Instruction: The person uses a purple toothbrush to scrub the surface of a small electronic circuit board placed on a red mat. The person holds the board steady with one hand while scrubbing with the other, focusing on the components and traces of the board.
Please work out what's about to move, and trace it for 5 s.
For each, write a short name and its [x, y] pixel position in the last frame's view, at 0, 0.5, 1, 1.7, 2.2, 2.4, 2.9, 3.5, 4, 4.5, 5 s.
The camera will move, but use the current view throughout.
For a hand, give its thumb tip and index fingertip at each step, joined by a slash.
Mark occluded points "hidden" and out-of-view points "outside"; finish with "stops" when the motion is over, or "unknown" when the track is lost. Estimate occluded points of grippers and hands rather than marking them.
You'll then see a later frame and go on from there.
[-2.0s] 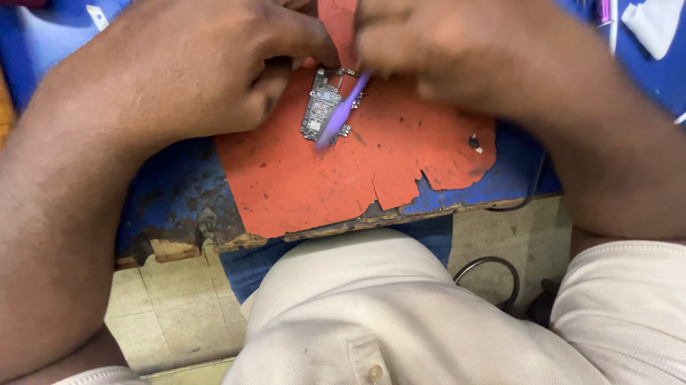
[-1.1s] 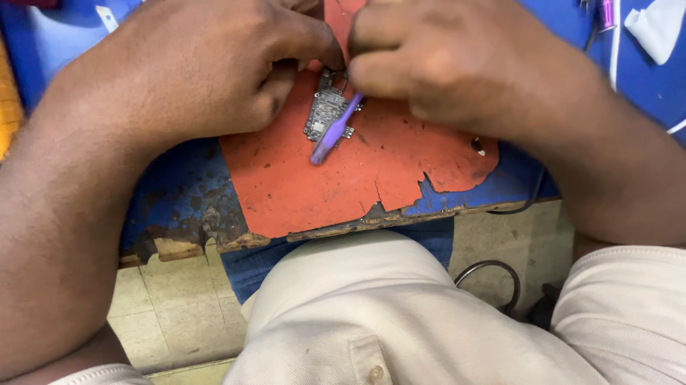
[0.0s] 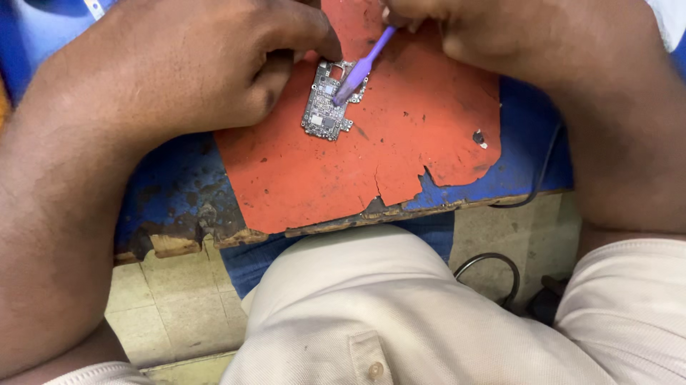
purple toothbrush: [362, 67] [320, 115] [329, 82] [318, 98] [332, 60] [335, 65] [316, 113] [325, 110] [344, 80] [326, 128] [350, 71]
left hand: [264, 64]/[325, 45] [269, 59]/[322, 37] [268, 62]/[329, 39] [274, 60]/[321, 39] [278, 63]/[321, 41] [275, 62]/[317, 45] [277, 64]/[311, 43] [281, 65]/[321, 44] [284, 63]/[316, 41] [277, 67]/[316, 46] [277, 61]/[313, 41]
right hand: [420, 57]/[384, 62] [381, 68]/[382, 64] [392, 28]/[383, 40] [393, 46]/[402, 50] [417, 24]/[413, 39] [398, 49]/[409, 57] [385, 57]/[382, 67] [391, 68]/[371, 71] [391, 72]/[379, 75] [394, 78]/[374, 78] [410, 64]/[385, 61]

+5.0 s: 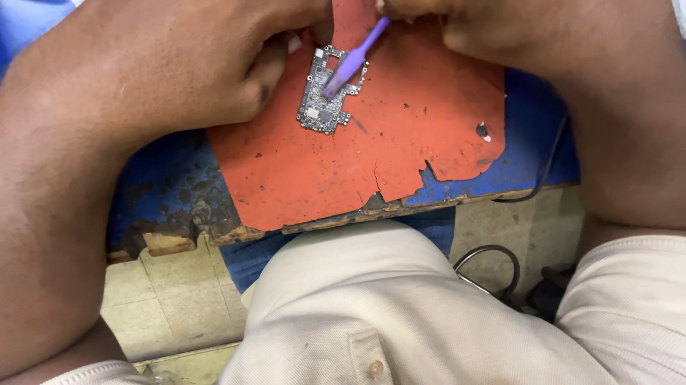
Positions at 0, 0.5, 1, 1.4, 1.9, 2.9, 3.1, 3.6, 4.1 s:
purple toothbrush: [355, 60] [333, 87] [352, 86] [341, 84] [356, 91] [355, 88] [332, 80] [376, 98] [330, 78]
left hand: [278, 48]/[316, 27] [288, 58]/[318, 38] [287, 60]/[341, 31] [286, 62]/[342, 31] [282, 62]/[327, 37] [281, 62]/[331, 38] [280, 62]/[326, 41] [287, 64]/[331, 40] [282, 65]/[337, 42]
right hand: [418, 53]/[392, 49] [426, 64]/[393, 55] [454, 85]/[420, 67] [440, 104]/[423, 81] [457, 132]/[428, 98] [457, 139]/[432, 98] [415, 124]/[407, 92] [468, 132]/[442, 94] [423, 126]/[406, 91]

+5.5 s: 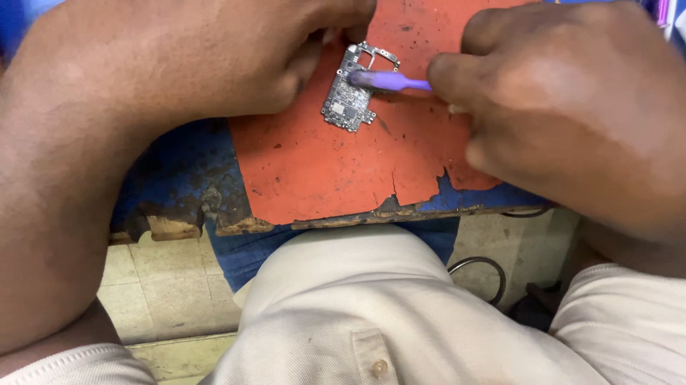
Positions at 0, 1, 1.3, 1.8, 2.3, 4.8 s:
purple toothbrush: [390, 81] [366, 72] [377, 78] [377, 91] [347, 92] hidden
right hand: [474, 123]/[455, 90] [437, 123]/[435, 90] [458, 125]/[437, 87] [463, 150]/[437, 105] [444, 139]/[422, 113] unknown

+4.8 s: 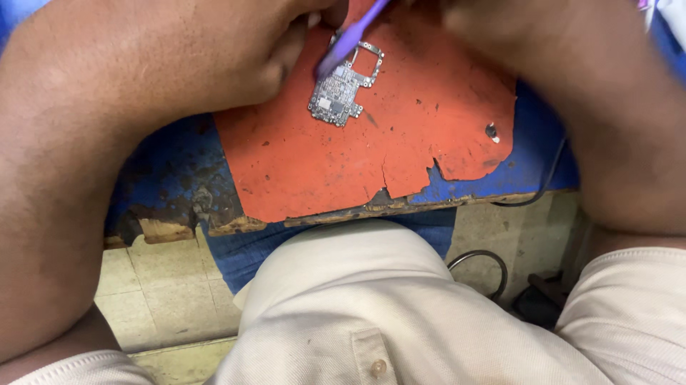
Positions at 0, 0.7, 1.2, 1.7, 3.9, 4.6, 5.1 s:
purple toothbrush: hidden [346, 53] [336, 80] [350, 51] [367, 53] [336, 82] [359, 36]

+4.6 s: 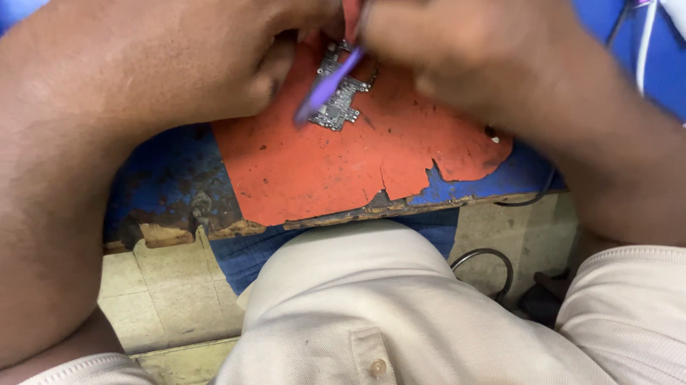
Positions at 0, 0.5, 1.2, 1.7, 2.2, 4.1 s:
purple toothbrush: [328, 87] [350, 40] [327, 77] [350, 65] [335, 98] [362, 60]
left hand: [288, 51]/[328, 30] [288, 52]/[332, 34] [290, 51]/[320, 29] [270, 58]/[321, 39] [281, 57]/[334, 33] [272, 52]/[338, 25]
right hand: [412, 43]/[377, 46] [433, 33]/[398, 37] [434, 29]/[396, 37] [442, 30]/[408, 33] [425, 53]/[410, 51] [442, 38]/[421, 34]

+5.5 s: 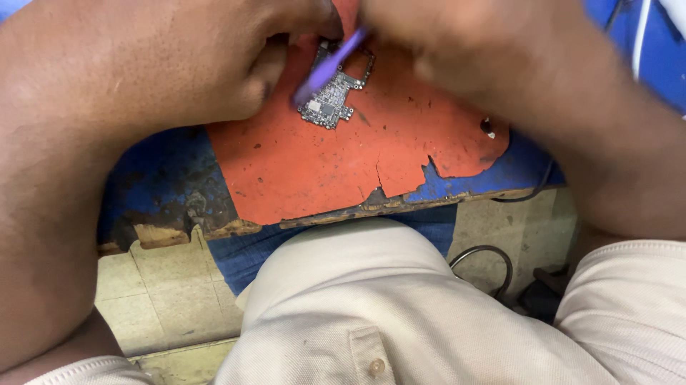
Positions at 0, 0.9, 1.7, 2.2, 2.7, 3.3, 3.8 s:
purple toothbrush: hidden [338, 44] [324, 100] [342, 65] [341, 94] [331, 114] [377, 39]
left hand: [267, 54]/[312, 37] [263, 52]/[325, 27] [271, 56]/[322, 34] [266, 56]/[320, 34] [271, 54]/[332, 26] [278, 58]/[335, 35] [283, 58]/[325, 37]

